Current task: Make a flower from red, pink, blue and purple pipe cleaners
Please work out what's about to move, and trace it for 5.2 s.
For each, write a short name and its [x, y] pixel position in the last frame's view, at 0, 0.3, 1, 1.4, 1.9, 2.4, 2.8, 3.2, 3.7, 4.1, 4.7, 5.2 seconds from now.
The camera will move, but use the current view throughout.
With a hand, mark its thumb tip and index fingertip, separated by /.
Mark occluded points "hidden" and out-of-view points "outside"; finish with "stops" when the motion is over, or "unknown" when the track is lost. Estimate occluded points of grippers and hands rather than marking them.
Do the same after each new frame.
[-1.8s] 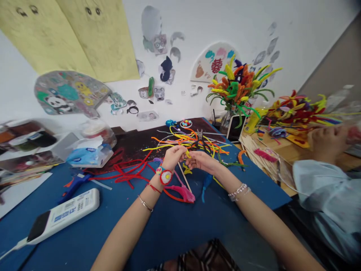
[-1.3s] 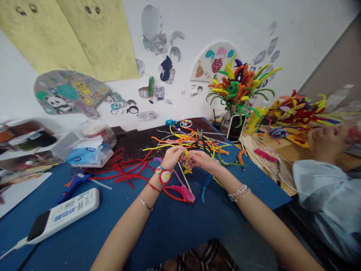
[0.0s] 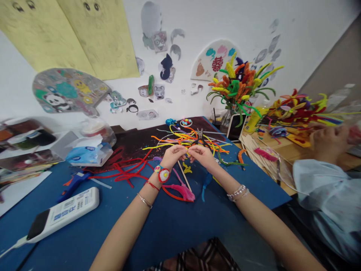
right hand: [188, 151]/[188, 152] [188, 152]/[188, 152] [189, 149]/[188, 151] [189, 151]/[188, 152] [190, 150]/[189, 151] [189, 152]/[189, 153] [190, 152]/[186, 152] [187, 154]/[185, 155] [186, 156]/[183, 154] [185, 155]/[183, 155] [186, 155]/[183, 158] [186, 155]/[184, 158]

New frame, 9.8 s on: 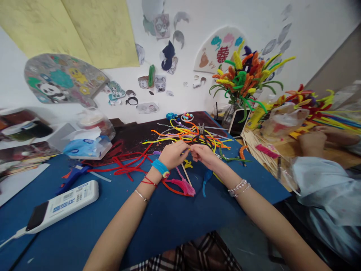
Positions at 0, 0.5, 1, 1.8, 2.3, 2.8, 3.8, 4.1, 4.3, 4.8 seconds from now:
left hand: [188, 151]/[190, 150] [188, 152]/[187, 154] [187, 150]/[187, 155] [187, 151]/[188, 152] [187, 150]/[187, 154] [187, 152]/[189, 154] [186, 146]/[185, 147] [186, 146]/[186, 147] [187, 148]/[187, 148] [186, 149]/[185, 155]
right hand: [188, 148]/[185, 147] [187, 149]/[185, 148] [189, 151]/[190, 153] stops

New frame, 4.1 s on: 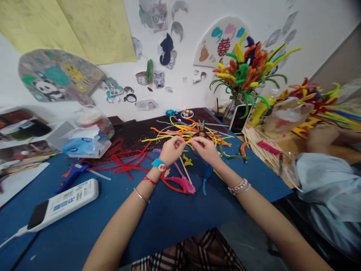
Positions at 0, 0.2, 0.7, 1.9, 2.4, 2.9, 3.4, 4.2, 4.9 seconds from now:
short yellow pipe cleaner: [188, 142] [189, 143] [188, 145] [185, 141] [185, 141] [186, 145] [186, 147] [184, 150] [184, 153]
left hand: [185, 144]/[185, 144] [186, 146]/[187, 145] [186, 147]/[185, 153] [188, 142]/[188, 146] [186, 142]/[187, 142] [185, 147]/[185, 148] [184, 145]/[183, 148] [186, 146]/[182, 151] [185, 151]/[182, 156]
right hand: [192, 142]/[189, 142] [191, 142]/[189, 143] [191, 146]/[191, 149] [188, 145]/[186, 145] [188, 145]/[187, 149] [187, 148]/[187, 151] [188, 148]/[187, 148] [186, 154]/[185, 154] [185, 157]/[186, 159]

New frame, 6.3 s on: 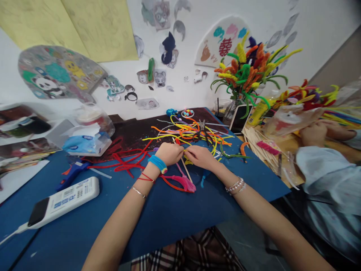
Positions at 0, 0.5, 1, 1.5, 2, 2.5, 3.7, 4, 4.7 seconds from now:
short yellow pipe cleaner: [184, 151] [186, 150] [186, 148] [185, 146] [182, 149] [185, 149] [188, 144] [189, 144] [190, 148]
left hand: [184, 152]/[180, 154] [185, 150]/[182, 152] [186, 151]/[181, 148] [184, 150]/[181, 148] [175, 150]/[171, 149] [180, 151]/[178, 149] [187, 142]/[186, 143] [189, 143]/[188, 143] [191, 147]/[191, 148]
right hand: [187, 153]/[187, 156] [186, 155]/[187, 152] [187, 152]/[188, 149] [187, 152]/[188, 151] [189, 152]/[190, 153] [191, 149]/[191, 147] [189, 147]/[188, 148] [190, 147]/[189, 149] [189, 151]/[190, 155]

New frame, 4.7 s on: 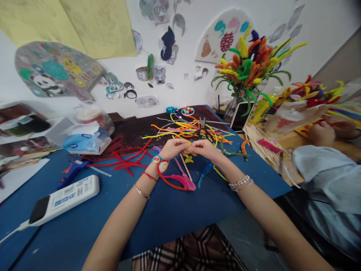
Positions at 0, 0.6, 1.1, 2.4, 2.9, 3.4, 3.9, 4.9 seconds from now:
left hand: [191, 145]/[191, 146] [190, 146]/[190, 147] [189, 144]/[188, 147] [183, 138]/[185, 139] [186, 139]/[186, 141] [185, 146]/[189, 146] [185, 150]/[187, 153] [189, 149]/[189, 150]
right hand: [188, 149]/[190, 153] [188, 151]/[191, 155] [187, 150]/[190, 155] [189, 146]/[188, 151] [188, 144]/[186, 149] [189, 146]/[186, 150] [189, 147]/[188, 152] [186, 151]/[183, 149]

